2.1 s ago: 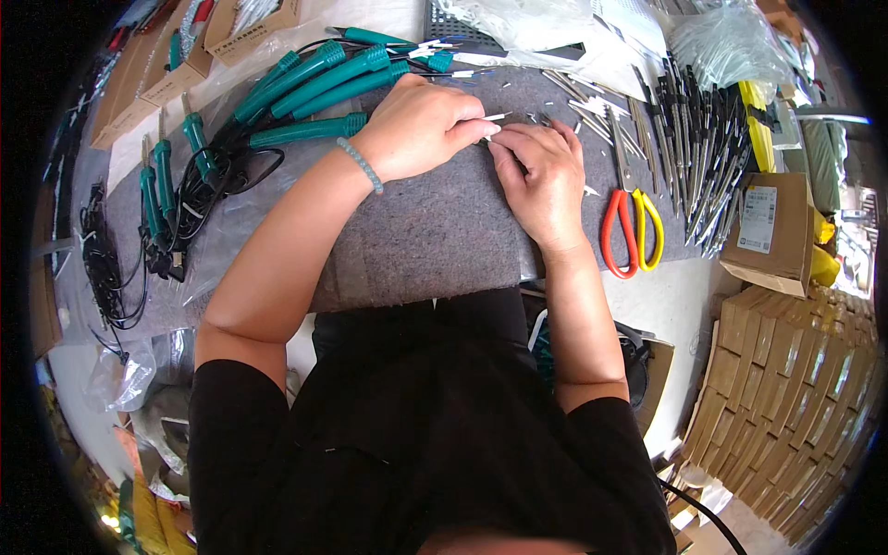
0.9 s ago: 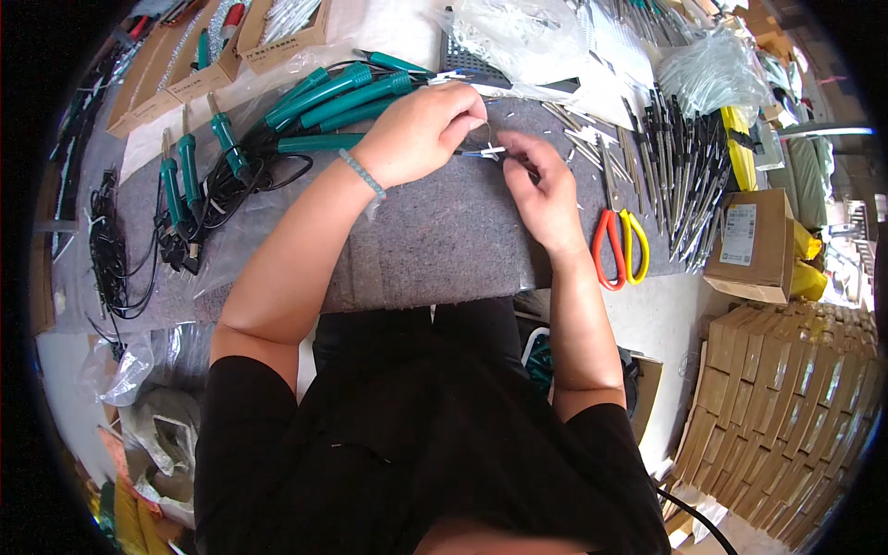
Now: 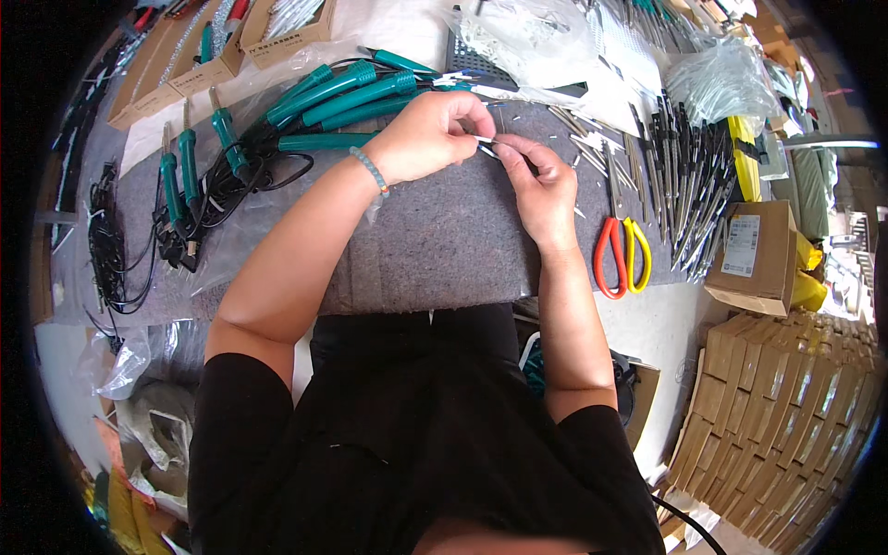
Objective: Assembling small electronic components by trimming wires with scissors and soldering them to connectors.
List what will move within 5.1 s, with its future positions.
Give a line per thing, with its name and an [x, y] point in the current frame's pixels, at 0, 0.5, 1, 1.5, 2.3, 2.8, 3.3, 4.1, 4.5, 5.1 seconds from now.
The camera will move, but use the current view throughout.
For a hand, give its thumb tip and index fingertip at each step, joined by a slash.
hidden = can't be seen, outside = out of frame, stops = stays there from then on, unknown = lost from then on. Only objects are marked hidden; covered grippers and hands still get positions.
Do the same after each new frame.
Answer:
right hand: [501, 150]/[500, 140] [502, 154]/[501, 142] [505, 147]/[494, 147] [495, 151]/[492, 148] [496, 156]/[501, 149] [501, 154]/[497, 152] [488, 155]/[497, 148] [497, 158]/[497, 142] [500, 159]/[505, 152] [527, 150]/[532, 148]

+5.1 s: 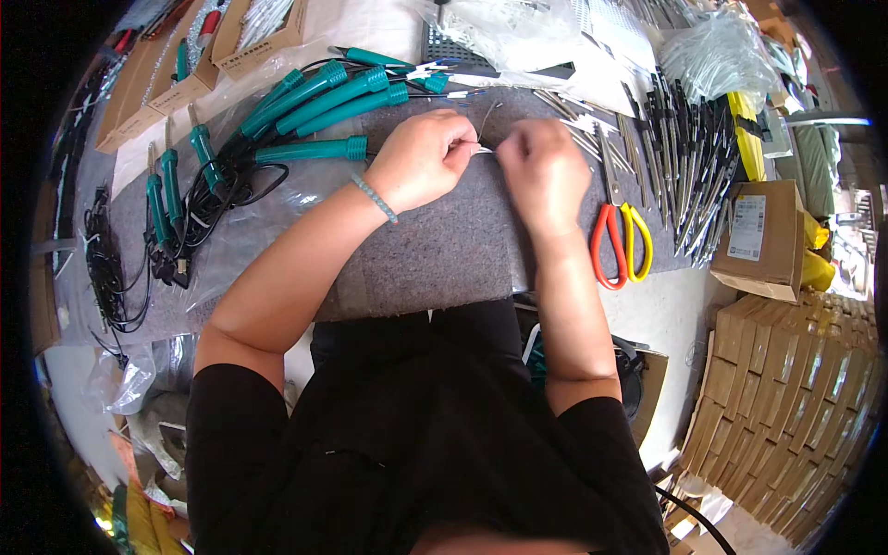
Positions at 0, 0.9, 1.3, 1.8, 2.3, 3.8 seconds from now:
scissors with red and yellow handles: [615, 208] [615, 208] [615, 208] [615, 208] [610, 196] [541, 231]
teal soldering iron handle with cord: [311, 150] [312, 152] [311, 149] [310, 148] [304, 151] [297, 161]
right hand: [512, 139]/[518, 136] [488, 155]/[489, 143] [493, 157]/[495, 145] [492, 159]/[490, 149] [611, 200]/[621, 190] [520, 270]/[574, 234]

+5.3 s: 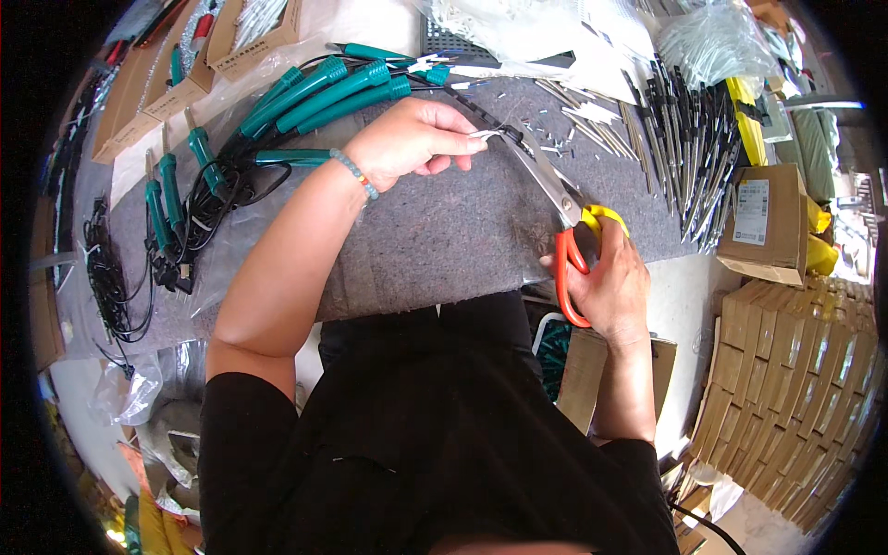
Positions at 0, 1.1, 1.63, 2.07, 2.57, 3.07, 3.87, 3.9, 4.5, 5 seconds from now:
scissors with red and yellow handles: [573, 219] [607, 214] [625, 181] stops
teal soldering iron handle with cord: [298, 157] [300, 155] [301, 155] [299, 155] [300, 155] [304, 147] [298, 141] stops
metal heating element with black base: [520, 142] [520, 142] [513, 135] [513, 132] [514, 136] [501, 127] [484, 137] [483, 137] [502, 144] [484, 134]
left hand: [481, 142]/[479, 149] [483, 147]/[480, 153] [474, 135]/[474, 141] [478, 138]/[472, 136] [477, 138]/[467, 134] [469, 125]/[459, 120] [458, 124]/[449, 118] [457, 124]/[448, 119] [454, 125]/[449, 121] [455, 115]/[445, 112]
right hand: [542, 259]/[596, 218] [579, 225]/[614, 225] [503, 147]/[510, 117] [508, 144]/[513, 115] [507, 146]/[510, 114] [500, 142]/[500, 121] [483, 154]/[487, 130] stops

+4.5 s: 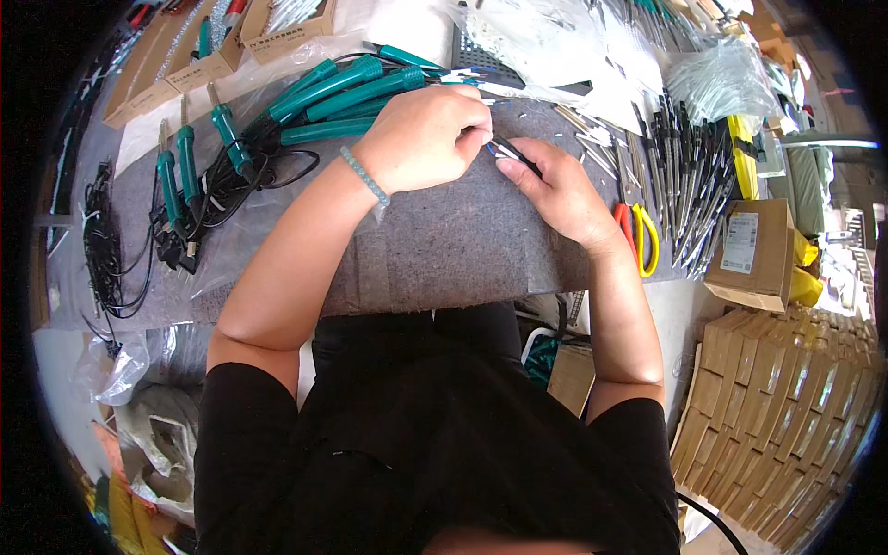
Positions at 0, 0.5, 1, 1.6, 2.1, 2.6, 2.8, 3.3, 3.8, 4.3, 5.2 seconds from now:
teal soldering iron handle with cord: [327, 129] [328, 131] [329, 129] [330, 131] [325, 130] [300, 139] [300, 136] [296, 139] [295, 139] [298, 138] [449, 162]
metal heating element with black base: [526, 162] [511, 151] [525, 166] [517, 166] [509, 166] [505, 160] [502, 164] [509, 179] [512, 186] [527, 156] [519, 177]
left hand: [480, 139]/[475, 135] [481, 130]/[473, 125] [489, 146]/[482, 131] [483, 149]/[479, 135] [475, 143]/[475, 134] [469, 152]/[485, 150] [464, 156]/[482, 155] [468, 167]/[477, 165] [460, 163]/[479, 164] [463, 149]/[462, 146] [464, 185]/[465, 163]
right hand: [501, 166]/[503, 155] [504, 164]/[501, 150] [500, 169]/[503, 161] [496, 171]/[496, 158] [497, 165]/[502, 161] [501, 177]/[498, 174] [500, 175]/[494, 177] [495, 189]/[489, 186] [495, 176]/[482, 187] [501, 156]/[505, 158] [513, 191]/[509, 177]

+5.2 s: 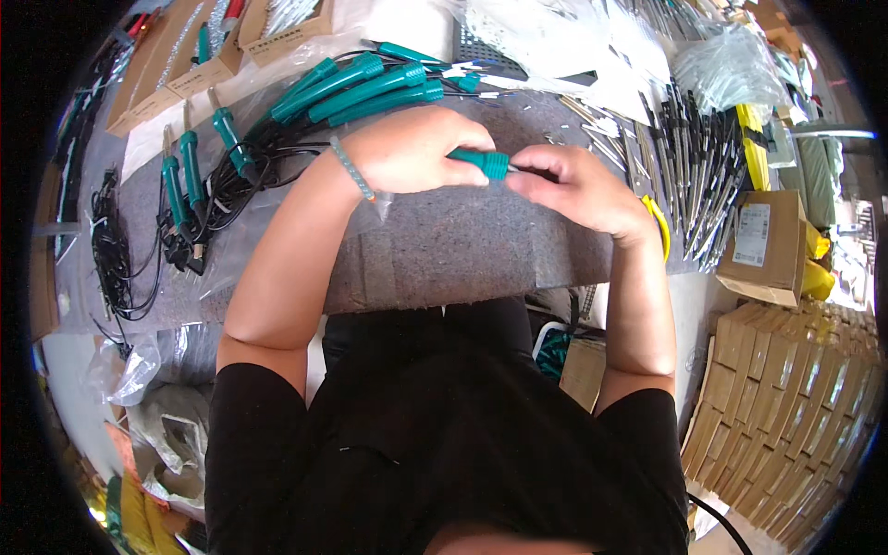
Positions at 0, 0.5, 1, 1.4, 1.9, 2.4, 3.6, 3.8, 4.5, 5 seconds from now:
teal soldering iron handle with cord: [455, 157] [471, 155] [477, 157] [472, 168] [466, 160] [461, 159] [453, 145] stops
metal heating element with black base: [527, 171] [561, 179] [544, 173] [548, 182] [530, 162] [522, 168] [528, 148] [525, 150] [512, 150] [512, 149]
blue electric screwdriver: hidden hidden hidden hidden hidden hidden outside [542, 25] stops
left hand: [471, 180]/[472, 157] [496, 175]/[492, 162] [490, 176]/[495, 156] [485, 185]/[507, 165] [481, 176]/[498, 153] [476, 177]/[490, 149] [468, 162]/[483, 139] [468, 166]/[480, 142] [467, 164]/[471, 147] [465, 164]/[465, 151]
right hand: [521, 185]/[517, 171] [571, 193]/[573, 176] [540, 187]/[543, 166] [565, 152]/[564, 142] [554, 147]/[555, 136] [494, 165]/[500, 157] outside [659, 6]/outside [548, 7]/[517, 16] [593, 51]/[502, 29]

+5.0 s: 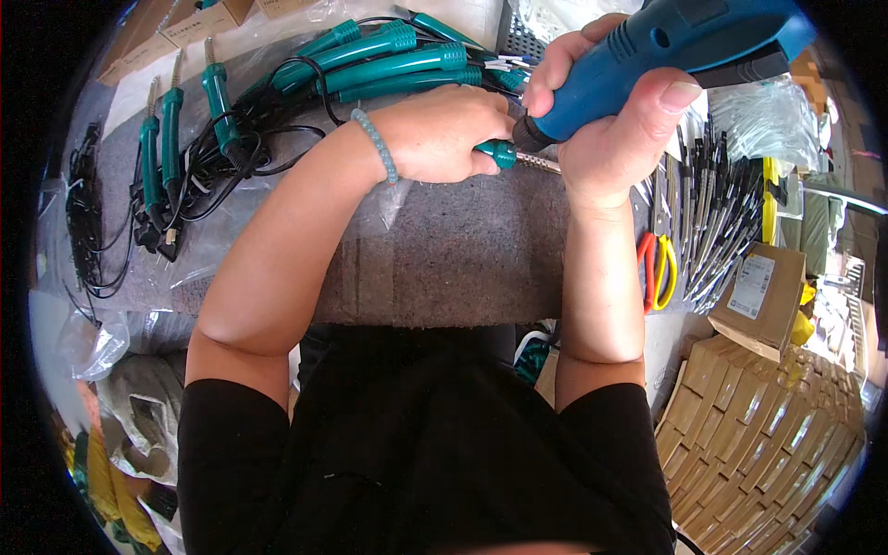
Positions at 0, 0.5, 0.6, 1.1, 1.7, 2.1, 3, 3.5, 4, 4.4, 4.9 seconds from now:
teal soldering iron handle with cord: [477, 148] [472, 136] [490, 145] [172, 125] [146, 167] stops
metal heating element with black base: [541, 162] [554, 153] [577, 170] [139, 37] [146, 105] stops
blue electric screwdriver: [645, 58] [697, 21] [754, 6] hidden outside outside outside hidden hidden hidden hidden
teal soldering iron handle with cord: [412, 82] [412, 82] [412, 82] [412, 82] [378, 85] [362, 129] [348, 121] [354, 107] [359, 109] [357, 111] [351, 111]
metal heating element with black base: hidden hidden hidden hidden hidden hidden hidden [596, 200] [565, 189] [563, 191] [533, 177]
left hand: [487, 169]/[488, 154] [486, 160]/[509, 138] [497, 174]/[523, 149] [169, 74]/[138, 66] [492, 98]/[482, 95] [518, 176]/[511, 159] [503, 146]/[493, 152] [520, 104]/[521, 102] [516, 146]/[524, 127] [505, 163]/[504, 150] [517, 145]/[511, 133]

